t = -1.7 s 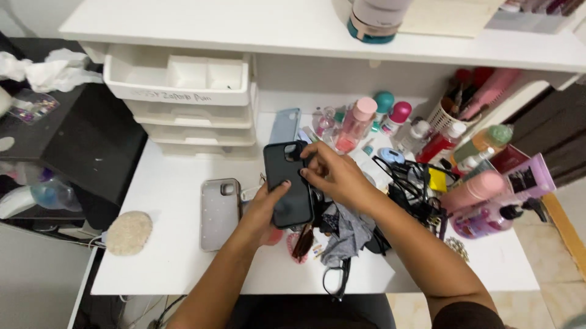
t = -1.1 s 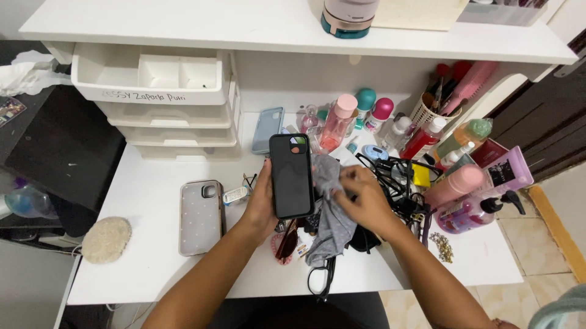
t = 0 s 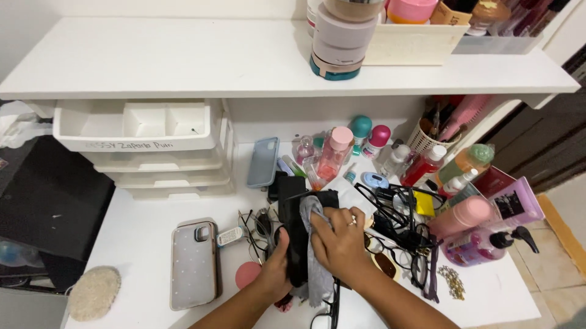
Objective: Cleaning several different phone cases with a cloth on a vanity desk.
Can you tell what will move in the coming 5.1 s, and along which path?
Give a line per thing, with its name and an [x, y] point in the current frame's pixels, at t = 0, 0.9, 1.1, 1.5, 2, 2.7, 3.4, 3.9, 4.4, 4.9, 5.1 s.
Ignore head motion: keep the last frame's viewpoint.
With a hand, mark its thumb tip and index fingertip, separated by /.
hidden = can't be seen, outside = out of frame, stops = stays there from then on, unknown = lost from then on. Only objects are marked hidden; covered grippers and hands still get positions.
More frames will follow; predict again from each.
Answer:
black phone case with printed back: [297, 238] [298, 246] [301, 245] [295, 246] [299, 251] [282, 228] [297, 235] [297, 245] [280, 225] [309, 246] [305, 241]
gray cloth: [317, 249] [312, 254] [314, 258] [319, 261] [315, 264] [299, 268] [309, 261] [317, 266] [303, 249] [331, 271] [342, 232]
left hand: [278, 228]/[311, 221] [288, 237]/[312, 225] [288, 240]/[304, 216] [280, 234]/[317, 229] [286, 241]/[318, 235] [253, 222]/[300, 214] [272, 232]/[304, 221] [287, 238]/[322, 236] [250, 220]/[288, 199] [302, 245]/[302, 211] [303, 235]/[293, 204]
right hand: [315, 233]/[312, 217] [313, 235]/[308, 223] [316, 234]/[313, 218] [323, 237]/[316, 221] [315, 247]/[305, 232] [299, 274]/[285, 256] [292, 262]/[289, 232] [307, 237]/[301, 215] [284, 281]/[276, 252] [314, 239]/[320, 204] [341, 227]/[364, 200]

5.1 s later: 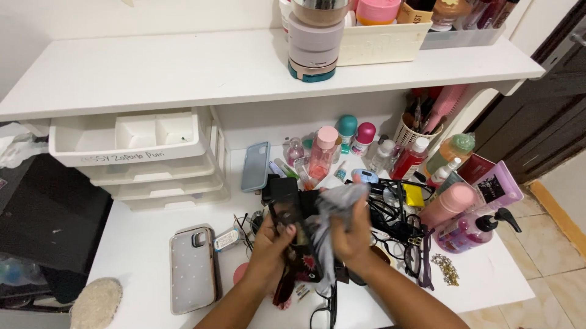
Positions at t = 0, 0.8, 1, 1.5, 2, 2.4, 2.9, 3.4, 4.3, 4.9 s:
black phone case with printed back: [295, 236] [267, 219] [278, 219] [270, 222] [262, 226] [261, 224] [259, 222] [299, 246] [283, 240] [270, 235]
gray cloth: [330, 224] [299, 246] [286, 244] [302, 260] [291, 252] [301, 263] [289, 258] [314, 267] [298, 258] [295, 259]
left hand: [292, 229]/[282, 202] [233, 212]/[256, 188] [251, 220]/[284, 207] [291, 241]/[308, 238] [240, 211]/[273, 200] [286, 236]/[308, 235] [233, 211]/[271, 198] [287, 239]/[302, 243] [290, 240]/[314, 237] [247, 224]/[282, 214]
right hand: [329, 220]/[348, 192] [276, 279]/[255, 266] [289, 263]/[264, 243] [288, 254]/[280, 221] [280, 251]/[271, 221] [288, 246]/[282, 220] [273, 276]/[255, 252] [308, 231]/[309, 213] [299, 244]/[300, 210] [292, 241]/[287, 211]

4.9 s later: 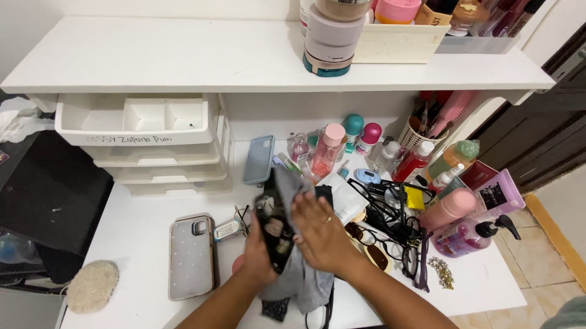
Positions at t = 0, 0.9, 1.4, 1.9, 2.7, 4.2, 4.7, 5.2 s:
black phone case with printed back: [276, 228] [287, 240] [279, 212] [297, 240] [281, 227] [268, 218] [270, 208] [204, 240]
gray cloth: [300, 254] [304, 244] [298, 261] [314, 264] [303, 252] [327, 228] [334, 209] [334, 209]
left hand: [253, 217]/[288, 208] [278, 220]/[307, 215] [280, 223]/[299, 217] [282, 230]/[308, 223] [261, 207]/[290, 211] [257, 208]/[262, 192] [252, 234]/[239, 200] [175, 262]/[157, 235]
right hand: [298, 236]/[295, 206] [294, 236]/[291, 204] [280, 259]/[270, 230] [310, 214]/[313, 182] [297, 232]/[292, 202] [311, 211]/[318, 190] [281, 235]/[283, 205] [207, 273]/[204, 221]

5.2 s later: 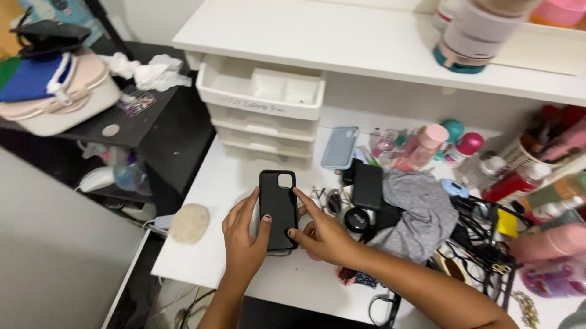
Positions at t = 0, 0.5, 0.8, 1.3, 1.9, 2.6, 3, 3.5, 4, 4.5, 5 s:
black phone case with printed back: [278, 209] [272, 220] stops
gray cloth: [414, 215] [414, 215] [414, 215] [414, 215] [414, 215] [414, 239] [409, 233] [417, 207] [387, 232] [419, 243] [432, 235]
light blue phone case: [340, 147] [340, 147] [340, 147] [340, 147] [339, 154] [360, 181] [377, 198] [390, 222] [379, 204] [399, 243] [405, 238]
left hand: [266, 218]/[257, 190] [254, 223]/[249, 198] [253, 221]/[251, 194] [299, 226]/[290, 191] [345, 227]/[330, 190] [345, 181]/[386, 181] [364, 193]/[404, 194] [396, 217]/[416, 210] [370, 198]/[403, 207] [404, 235]/[420, 234] [429, 249]/[411, 205]
right hand: [291, 235]/[295, 189] [278, 235]/[273, 201] [274, 236]/[272, 216] [322, 175]/[324, 167] [343, 178]/[341, 170] [426, 215]/[436, 209] [445, 209]/[438, 206] [408, 234]/[437, 208] [385, 254]/[390, 242] [442, 224]/[457, 217] [441, 223]/[452, 205]

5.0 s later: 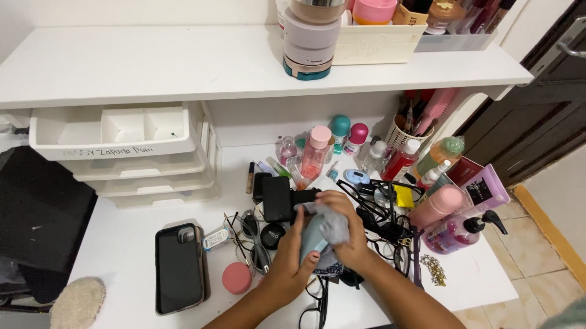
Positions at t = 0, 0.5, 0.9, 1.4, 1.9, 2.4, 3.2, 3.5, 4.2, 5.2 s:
gray cloth: [331, 230] [344, 225] [396, 200] [311, 234] [314, 233] [324, 229] [313, 235] [339, 200] [316, 245] [332, 273]
light blue phone case: [313, 239] [321, 254] [311, 242] [275, 225] [303, 267] [300, 249] [240, 218] [220, 216] [270, 223] [281, 286]
left hand: [317, 253]/[297, 212] [327, 267]/[308, 224] [313, 245]/[310, 234] [249, 218]/[290, 204] [294, 240]/[315, 233] [286, 226]/[312, 232] [201, 211]/[229, 180] [182, 216]/[204, 179] [268, 241]/[272, 203] [278, 264]/[283, 242]
right hand: [320, 225]/[324, 205] [359, 207]/[350, 199] [376, 194]/[372, 180] [280, 283]/[265, 266] [292, 256]/[292, 237] [324, 213]/[322, 195] [326, 241]/[326, 228] [336, 205]/[336, 184] [277, 269]/[260, 251] [335, 272]/[324, 256]

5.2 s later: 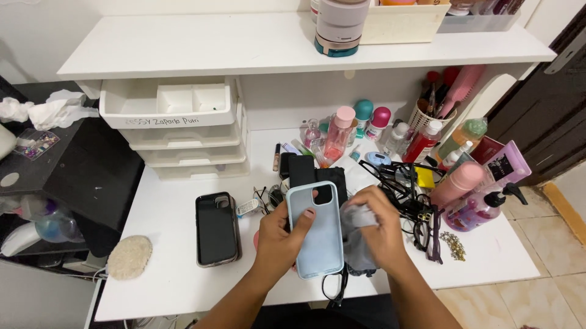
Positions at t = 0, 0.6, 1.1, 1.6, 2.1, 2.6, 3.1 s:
gray cloth: [357, 233] [347, 239] [355, 235] [347, 241] [353, 242] [353, 200] [340, 227]
light blue phone case: [315, 229] [317, 231] [313, 224] [317, 221] [317, 225] [315, 217] [303, 217]
left hand: [312, 212]/[316, 197] [315, 215]/[314, 200] [310, 211]/[308, 199] [315, 211]/[312, 203] [312, 213]/[314, 203] [305, 201]/[313, 187] [265, 193]/[294, 168]
right hand: [363, 221]/[353, 206] [344, 229]/[339, 215] [367, 221]/[354, 199] [336, 218]/[337, 216] [339, 222]/[340, 223] [366, 218]/[366, 180] [311, 242]/[295, 229]

